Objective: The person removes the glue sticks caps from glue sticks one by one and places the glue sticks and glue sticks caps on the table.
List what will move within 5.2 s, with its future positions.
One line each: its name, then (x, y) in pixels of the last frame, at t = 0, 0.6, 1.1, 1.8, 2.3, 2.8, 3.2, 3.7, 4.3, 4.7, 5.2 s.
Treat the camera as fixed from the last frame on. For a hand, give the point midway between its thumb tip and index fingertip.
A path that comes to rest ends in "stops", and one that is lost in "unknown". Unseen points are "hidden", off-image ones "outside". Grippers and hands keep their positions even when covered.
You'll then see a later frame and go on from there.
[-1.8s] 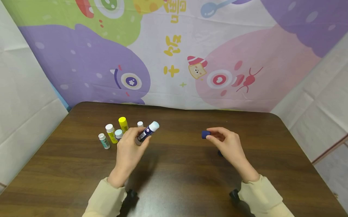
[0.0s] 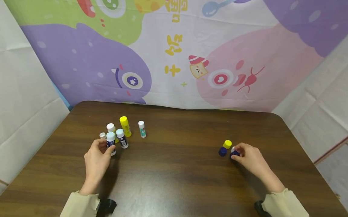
small teal glue stick: (142, 131) (142, 131) (142, 131) (142, 131) (142, 131) (142, 131) (144, 130) (152, 129) (161, 136) (169, 138) (163, 137)
small white cap: (141, 124) (141, 124) (141, 124) (141, 124) (141, 124) (141, 124) (143, 124) (155, 124) (170, 132) (178, 134) (191, 134)
left hand: (112, 141) (111, 143) (111, 144) (108, 139) (141, 134) (144, 130) (145, 129) (152, 129) (161, 134) (168, 138) (164, 137)
right hand: (228, 151) (227, 152) (228, 153) (222, 143) (186, 132) (160, 125) (153, 122) (152, 123) (166, 131) (174, 133) (185, 133)

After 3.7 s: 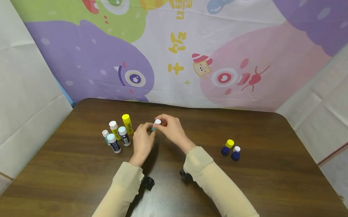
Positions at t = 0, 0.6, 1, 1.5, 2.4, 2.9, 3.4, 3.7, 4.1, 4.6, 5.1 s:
small teal glue stick: (154, 127) (164, 134) (171, 137) (165, 136) (129, 136) (97, 136) (98, 145) stops
small white cap: (158, 122) (172, 131) (180, 133) (193, 133) (228, 135) (248, 142) (250, 152) (248, 154) stops
left hand: (154, 127) (163, 133) (170, 136) (166, 135) (131, 136) (100, 136) (99, 144) (100, 145) (101, 145) (97, 142) (92, 132)
right hand: (154, 122) (169, 129) (176, 132) (188, 132) (220, 133) (239, 139) (242, 151) (241, 152) (240, 153) (243, 151) (241, 132)

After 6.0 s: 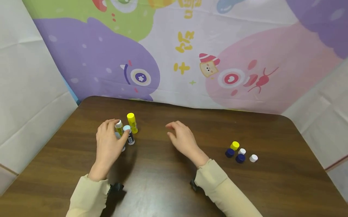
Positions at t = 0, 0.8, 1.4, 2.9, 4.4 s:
yellow glue stick: (133, 125) (133, 125) (134, 126) (169, 133) (180, 143)
yellow cap: (131, 117) (131, 117) (131, 119) (180, 129) (192, 141)
left hand: (124, 126) (128, 123) (129, 122) (166, 132) (177, 143)
right hand: (166, 129) (136, 115) (132, 119) (179, 128) (188, 140)

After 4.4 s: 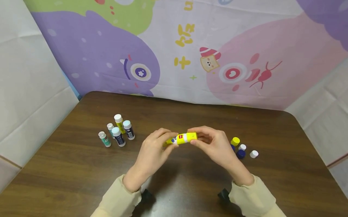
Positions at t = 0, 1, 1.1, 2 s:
yellow glue stick: (179, 139) (149, 140) (140, 141) (113, 147)
yellow cap: (191, 137) (219, 137) (226, 138) (254, 162)
left hand: (176, 139) (148, 140) (140, 141) (113, 145)
right hand: (187, 136) (214, 135) (221, 135) (247, 158)

